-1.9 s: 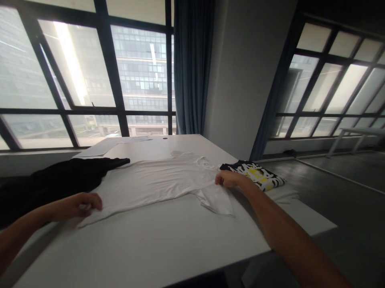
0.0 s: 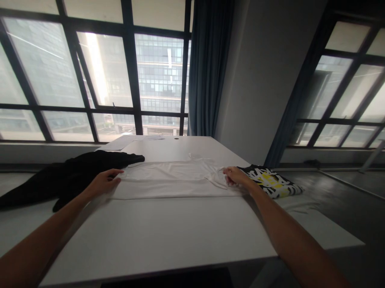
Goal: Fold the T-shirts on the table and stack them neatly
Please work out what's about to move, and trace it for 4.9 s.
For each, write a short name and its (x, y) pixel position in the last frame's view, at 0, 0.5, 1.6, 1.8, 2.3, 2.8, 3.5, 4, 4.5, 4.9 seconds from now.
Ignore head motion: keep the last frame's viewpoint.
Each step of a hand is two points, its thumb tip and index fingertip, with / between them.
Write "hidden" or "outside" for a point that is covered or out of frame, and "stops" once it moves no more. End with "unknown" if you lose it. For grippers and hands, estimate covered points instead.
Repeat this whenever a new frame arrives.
white T-shirt: (173, 180) (171, 179) (165, 195) (164, 195) (168, 184) (168, 187) (166, 188) (156, 184) (158, 177) (173, 177)
left hand: (123, 179)/(123, 173) (119, 181)/(118, 174) (134, 172)/(133, 171) (133, 172)/(134, 170) (129, 165)/(128, 164) (122, 179)/(123, 179) (129, 188)/(129, 182) (125, 193)/(123, 185) (135, 192)/(137, 184) (154, 200)/(159, 197)
right hand: (221, 174)/(222, 178) (219, 167)/(220, 161) (201, 161)/(201, 160) (200, 162)/(198, 158) (211, 159)/(209, 155) (216, 170)/(215, 170) (198, 183)/(204, 176) (179, 174)/(187, 169) (166, 172)/(174, 167) (179, 170)/(181, 169)

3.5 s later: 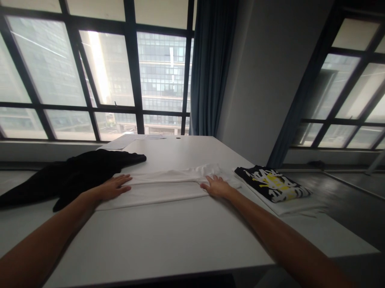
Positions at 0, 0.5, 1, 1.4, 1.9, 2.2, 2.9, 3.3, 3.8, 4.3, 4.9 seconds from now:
white T-shirt: (168, 188) (158, 182) (160, 174) (175, 174) (186, 185) (191, 189) (190, 190) (190, 177) (191, 177) (190, 176) (189, 186)
left hand: (130, 188)/(131, 182) (127, 193)/(124, 185) (136, 192)/(139, 184) (156, 201)/(161, 198) (166, 199)/(171, 200) (165, 207)/(173, 205) (166, 198)/(169, 198) (173, 175)/(171, 174) (176, 175)/(175, 166) (176, 190)/(179, 182) (174, 198)/(179, 193)
right hand: (201, 184)/(206, 177) (181, 174)/(189, 169) (168, 172)/(176, 167) (181, 170)/(184, 169) (202, 191)/(197, 188) (215, 197)/(206, 192) (205, 204)/(202, 204) (204, 181)/(205, 179) (204, 181)/(199, 173) (193, 185)/(199, 177) (206, 190)/(202, 189)

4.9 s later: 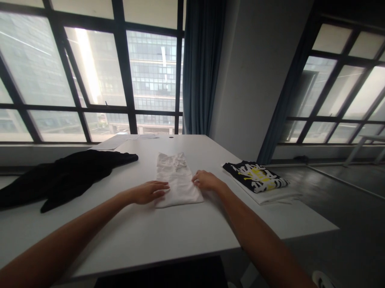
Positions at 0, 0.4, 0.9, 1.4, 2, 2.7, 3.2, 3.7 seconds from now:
white T-shirt: (176, 180) (174, 181) (173, 185) (169, 179) (171, 176) (203, 154) (215, 152) (216, 153)
left hand: (164, 194)/(169, 188) (158, 190)/(161, 191) (157, 187)/(158, 190) (163, 182)/(164, 174) (159, 185)/(157, 176) (157, 186)/(157, 179) (154, 181)/(156, 178) (125, 166)/(123, 162)
right hand: (195, 184)/(192, 184) (195, 184)/(189, 183) (191, 183)/(189, 184) (177, 179)/(177, 171) (167, 187)/(164, 179) (205, 163)/(202, 159) (210, 161)/(210, 159) (194, 177)/(194, 173)

